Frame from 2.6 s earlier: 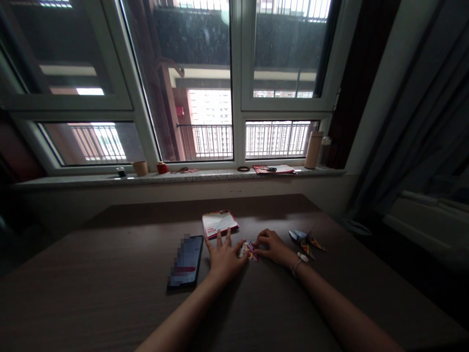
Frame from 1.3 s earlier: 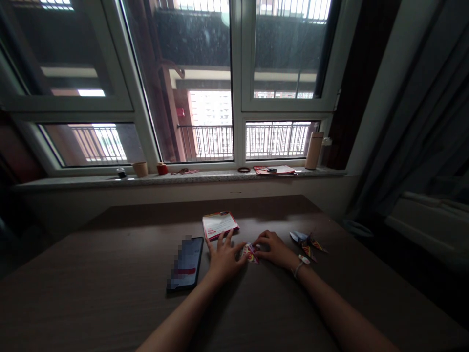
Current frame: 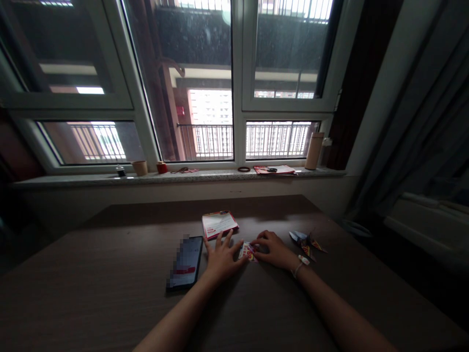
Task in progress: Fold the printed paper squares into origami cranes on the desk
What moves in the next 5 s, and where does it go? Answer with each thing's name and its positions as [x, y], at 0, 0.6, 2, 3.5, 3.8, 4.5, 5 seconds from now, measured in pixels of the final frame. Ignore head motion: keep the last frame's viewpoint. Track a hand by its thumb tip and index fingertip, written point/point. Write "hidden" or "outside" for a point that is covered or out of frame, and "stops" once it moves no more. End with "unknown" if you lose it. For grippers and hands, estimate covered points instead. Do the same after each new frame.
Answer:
right hand: [254, 254]/[251, 245] [256, 252]/[248, 248] [253, 253]/[253, 255] [251, 249]/[256, 251] [251, 248]/[257, 251] [251, 247]/[257, 251] [250, 250]/[249, 247]

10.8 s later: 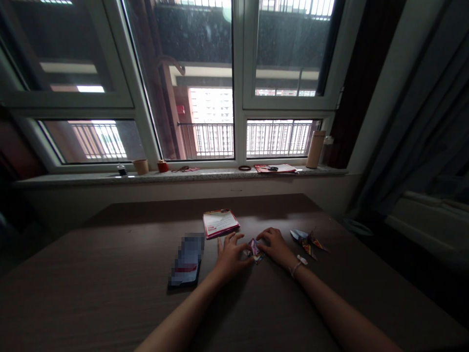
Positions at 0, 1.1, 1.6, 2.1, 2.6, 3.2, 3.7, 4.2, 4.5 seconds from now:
left hand: [253, 260]/[252, 253] [248, 253]/[248, 249] [248, 252]/[248, 249] [247, 253]/[248, 250] [248, 253]/[248, 249] [246, 251]/[247, 247] stops
right hand: [258, 245]/[256, 240] [256, 246]/[255, 243] [257, 245]/[257, 244] [256, 245]/[258, 244] [257, 243]/[256, 242] [256, 250]/[253, 247] [260, 244]/[256, 242] [255, 248]/[250, 241] [251, 256]/[246, 242]

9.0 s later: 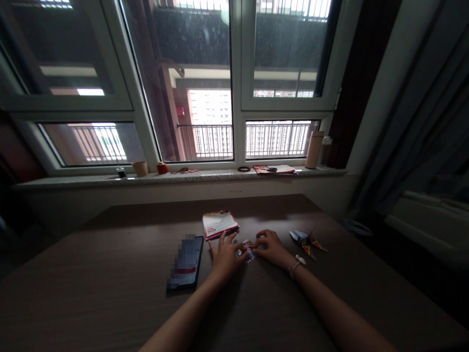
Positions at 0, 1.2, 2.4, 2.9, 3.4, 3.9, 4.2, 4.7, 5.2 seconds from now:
partly folded printed paper square: [248, 251] [250, 252] [249, 249] [255, 234] [253, 239] [252, 244] [250, 250] [250, 252] [250, 254]
left hand: [248, 255]/[246, 253] [242, 257]/[243, 249] [242, 252]/[243, 240] [239, 250]/[238, 234] [239, 248]/[240, 237] [245, 254]/[246, 245] [244, 252]/[243, 250] [245, 252]/[246, 247] [246, 252]/[247, 242]
right hand: [253, 251]/[253, 248] [262, 252]/[252, 246] [257, 250]/[258, 246] [263, 239]/[263, 237] [260, 246]/[257, 244] [259, 247]/[254, 247] [256, 251]/[250, 248] [255, 253]/[250, 247] [253, 249]/[248, 243]

